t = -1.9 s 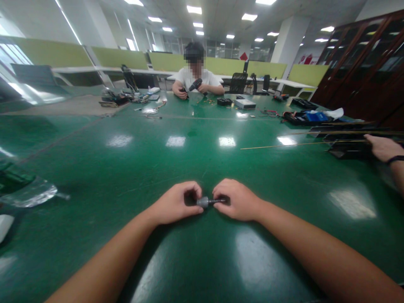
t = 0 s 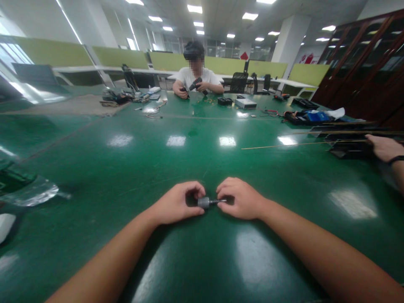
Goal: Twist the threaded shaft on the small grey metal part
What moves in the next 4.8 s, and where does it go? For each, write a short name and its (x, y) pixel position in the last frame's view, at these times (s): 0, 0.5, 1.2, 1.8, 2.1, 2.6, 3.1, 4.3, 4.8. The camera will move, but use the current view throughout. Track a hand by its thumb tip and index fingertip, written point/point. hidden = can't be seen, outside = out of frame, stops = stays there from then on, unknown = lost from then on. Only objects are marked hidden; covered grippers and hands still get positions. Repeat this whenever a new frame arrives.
right hand: (220, 206)/(220, 204) (221, 205)/(221, 204) (222, 206)/(221, 204) (222, 206)/(221, 204) (223, 204)/(222, 203) (225, 204)/(223, 203) (227, 205)/(225, 203) stops

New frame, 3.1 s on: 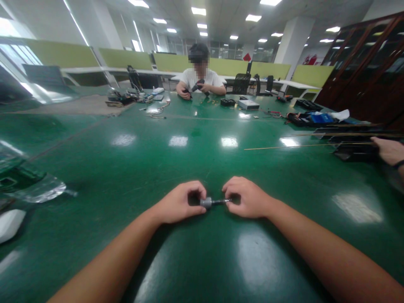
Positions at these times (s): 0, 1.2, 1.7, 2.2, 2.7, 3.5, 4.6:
right hand: (230, 205)/(228, 203) (231, 204)/(230, 203) (231, 204)/(230, 202) (231, 204)/(229, 203) (235, 202)/(234, 201) (217, 209)/(218, 205) (219, 206)/(218, 203)

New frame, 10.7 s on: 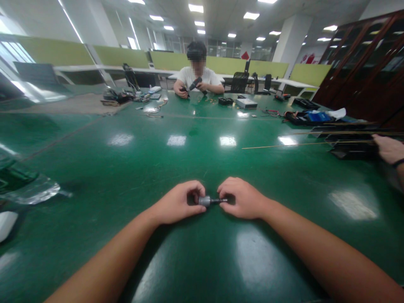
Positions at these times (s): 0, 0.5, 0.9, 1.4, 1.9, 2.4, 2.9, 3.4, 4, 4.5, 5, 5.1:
right hand: (224, 205)/(222, 203) (225, 205)/(223, 203) (225, 205)/(224, 202) (226, 204)/(224, 202) (226, 204)/(224, 202) (227, 204)/(226, 202) (228, 203)/(226, 202) (229, 203)/(227, 201) (231, 202)/(229, 201) (232, 201)/(231, 200) (224, 205)/(223, 202) (218, 208)/(218, 204)

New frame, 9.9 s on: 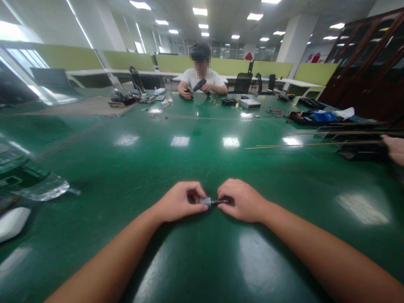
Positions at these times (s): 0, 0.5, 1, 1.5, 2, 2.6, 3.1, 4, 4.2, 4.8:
left hand: (209, 209)/(205, 203) (209, 208)/(205, 203) (209, 208)/(205, 202) (208, 209)/(205, 202) (208, 208)/(205, 202) (208, 209)/(205, 201) (208, 208)/(195, 204) (209, 209)/(206, 202) stops
right hand: (221, 207)/(221, 203) (222, 207)/(222, 204) (223, 206)/(223, 204) (224, 206)/(224, 204) (224, 206)/(224, 204) (225, 206)/(224, 204) (225, 206)/(225, 204) (228, 205)/(227, 204) stops

